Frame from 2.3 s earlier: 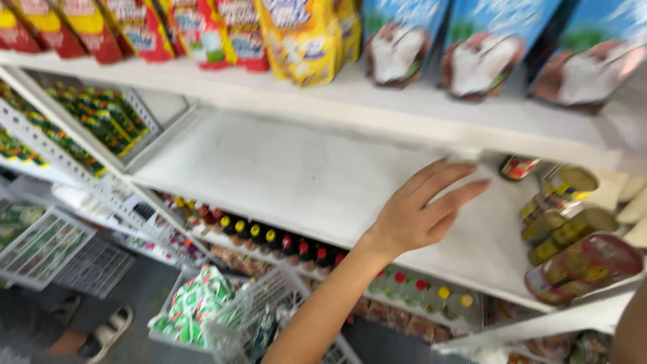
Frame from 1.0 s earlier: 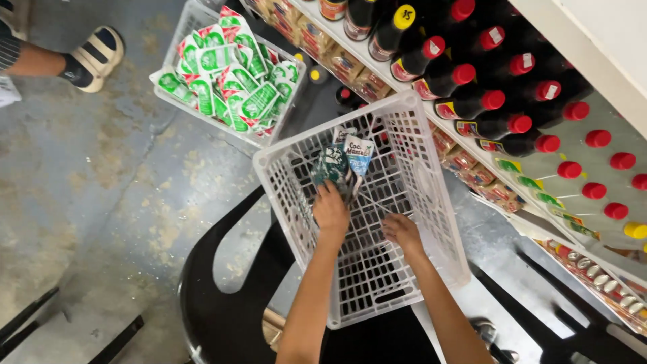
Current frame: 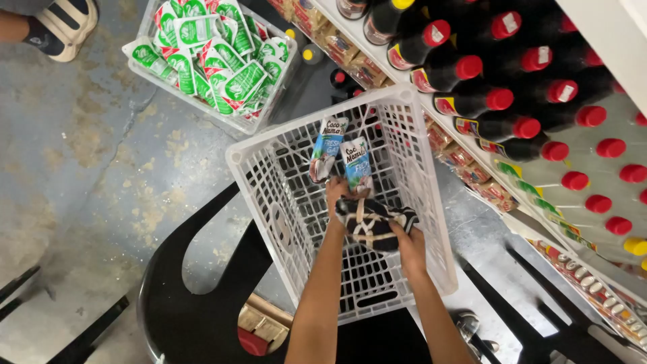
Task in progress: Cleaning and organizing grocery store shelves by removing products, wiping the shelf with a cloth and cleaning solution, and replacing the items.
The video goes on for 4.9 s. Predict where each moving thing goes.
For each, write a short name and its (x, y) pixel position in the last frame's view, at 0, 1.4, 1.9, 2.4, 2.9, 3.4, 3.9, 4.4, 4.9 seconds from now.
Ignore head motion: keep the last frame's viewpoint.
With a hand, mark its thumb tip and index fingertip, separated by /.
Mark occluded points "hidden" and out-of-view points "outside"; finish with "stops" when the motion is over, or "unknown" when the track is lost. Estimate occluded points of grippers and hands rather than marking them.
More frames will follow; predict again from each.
patterned cleaning cloth: (375, 222) outside outside outside hidden hidden outside outside (374, 199)
blue Coco Mama pouch: (356, 167) outside outside hidden outside outside hidden hidden outside
left hand: (363, 188)/(347, 186) outside outside unknown
right hand: (393, 222)/(391, 221) outside outside outside unknown

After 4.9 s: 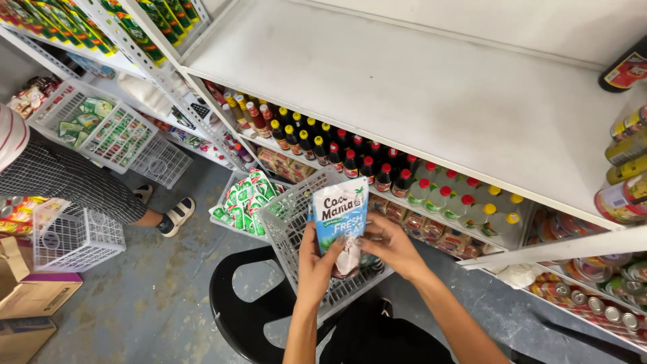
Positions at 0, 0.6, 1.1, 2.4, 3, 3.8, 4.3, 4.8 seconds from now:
patterned cleaning cloth: (371, 265) (371, 265) (371, 265) (371, 265) (371, 265) (371, 265) (372, 267) (368, 286)
blue Coco Mama pouch: (341, 224) (568, 95) outside outside hidden hidden hidden hidden
blue Coco Mama pouch: (314, 223) (314, 223) (314, 223) (314, 223) (314, 223) (314, 223) (321, 218) (329, 241)
left hand: (341, 238)/(332, 228) (494, 169)/(482, 123) outside outside (431, 101)/(436, 91) (316, 247)/(312, 240) (326, 234)/(311, 221) (330, 246)/(330, 251)
right hand: (362, 244)/(357, 220) (568, 146)/(581, 111) outside outside (505, 85)/(515, 80) (331, 238)/(330, 236) (344, 261)/(345, 239) (351, 267)/(348, 263)

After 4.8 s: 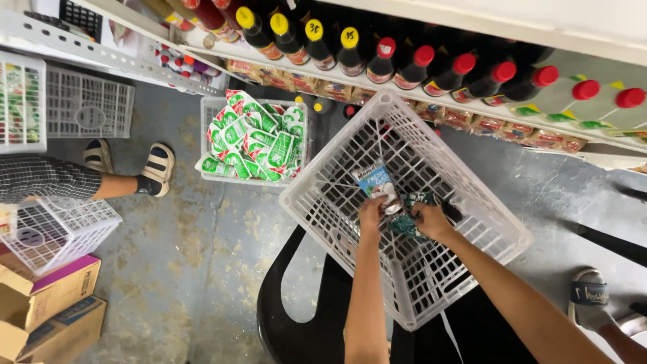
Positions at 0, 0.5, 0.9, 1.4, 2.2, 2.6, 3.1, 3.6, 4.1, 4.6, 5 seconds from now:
patterned cleaning cloth: (425, 212) (473, 224) (481, 340) (625, 353) outside outside outside outside (560, 360) outside outside
blue Coco Mama pouch: (377, 187) (369, 228) (440, 292) outside outside outside outside (453, 318) (561, 347) (407, 289) (349, 317)
left hand: (381, 195)/(381, 198) (393, 273)/(366, 234) (482, 328)/(455, 274) outside outside outside outside/(534, 315) outside/(500, 343) outside (433, 345)/(433, 309) (353, 356)/(360, 335)
right hand: (420, 221)/(413, 213) (529, 229)/(510, 215) outside outside unknown

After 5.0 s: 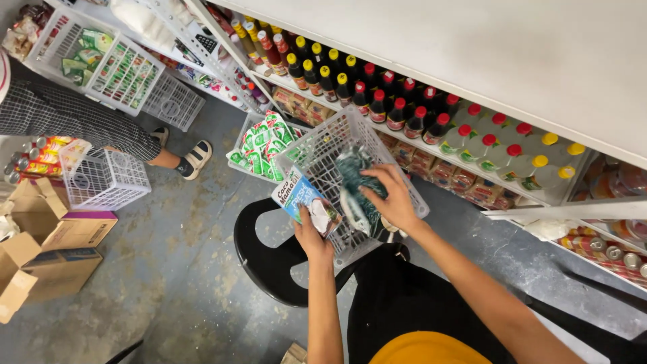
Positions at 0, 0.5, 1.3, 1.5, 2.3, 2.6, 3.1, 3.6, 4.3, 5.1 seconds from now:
patterned cleaning cloth: (359, 190) (360, 236) stops
blue Coco Mama pouch: (306, 202) (334, 183) (439, 166) (435, 179) hidden hidden hidden hidden hidden hidden
left hand: (302, 205)/(309, 201) (337, 202)/(343, 192) (407, 211)/(411, 182) (438, 194)/(434, 166) unknown
right hand: (368, 185)/(370, 169) (372, 191)/(372, 197) (506, 216)/(498, 219) (518, 233)/(524, 227) unknown

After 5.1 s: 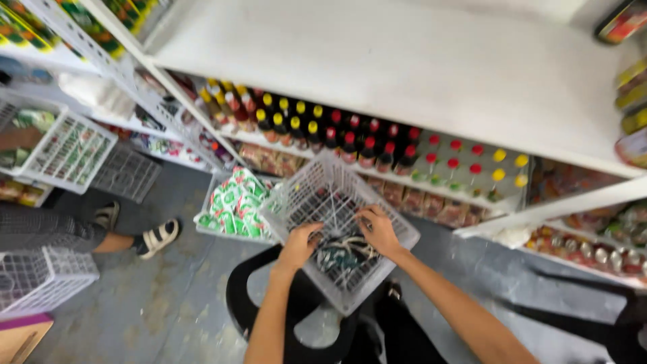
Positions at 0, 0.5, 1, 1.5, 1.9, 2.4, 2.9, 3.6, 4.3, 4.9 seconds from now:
patterned cleaning cloth: (342, 255) (346, 251) (355, 272) (382, 281) (440, 305) (445, 304) (393, 293) (354, 299) (398, 314) (446, 307)
white plastic basket: (340, 229) (340, 229) (350, 236) (389, 240) (444, 270) (429, 290) (415, 256) (403, 231) stops
black plastic chair: (298, 303) (298, 303) (298, 303) (298, 303) (298, 303) (307, 259) (306, 263) (284, 277) (280, 254) (280, 254)
left hand: (316, 240)/(325, 226) (316, 272)/(314, 250) (332, 286)/(328, 276) (369, 300)/(355, 266) (425, 333)/(416, 294) (357, 291)/(345, 281) (354, 303)/(338, 297) (329, 334)/(318, 332) (351, 335)/(346, 327) (408, 290)/(406, 296)
right hand: (359, 222)/(356, 218) (324, 269)/(329, 255) (344, 280)/(340, 267) (359, 275)/(375, 259) (424, 294)/(438, 303) (433, 295)/(443, 299) (383, 277)/(398, 276) (342, 272)/(351, 275) (376, 304)/(381, 295) (427, 302)/(430, 301)

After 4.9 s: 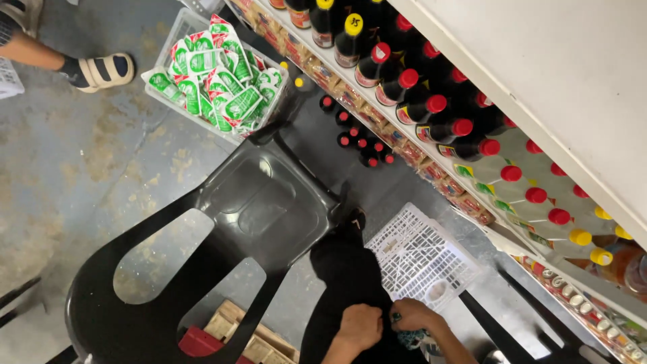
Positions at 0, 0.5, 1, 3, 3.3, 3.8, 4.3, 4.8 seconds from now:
patterned cleaning cloth: (409, 332) (424, 336) (434, 301) (416, 167) (380, 162) (356, 171) (354, 142) (264, 121)
yellow-capped bottle: (301, 83) (301, 83) (301, 83) (301, 83) (301, 83) (329, 92) (312, 93) (240, 119)
left hand: (379, 322)/(373, 324) (406, 341)/(396, 343) (403, 298)/(398, 298) (342, 216)/(339, 218) (312, 98)/(312, 103) (335, 99)/(333, 90) (312, 97)/(307, 92) (251, 114)/(237, 106)
right hand: (393, 332)/(396, 326) (408, 325)/(412, 316) (408, 280)/(411, 273) (343, 232)/(342, 229) (360, 194)/(355, 191) (374, 151)/(366, 145) (381, 141)/(373, 132) (259, 140)/(267, 110)

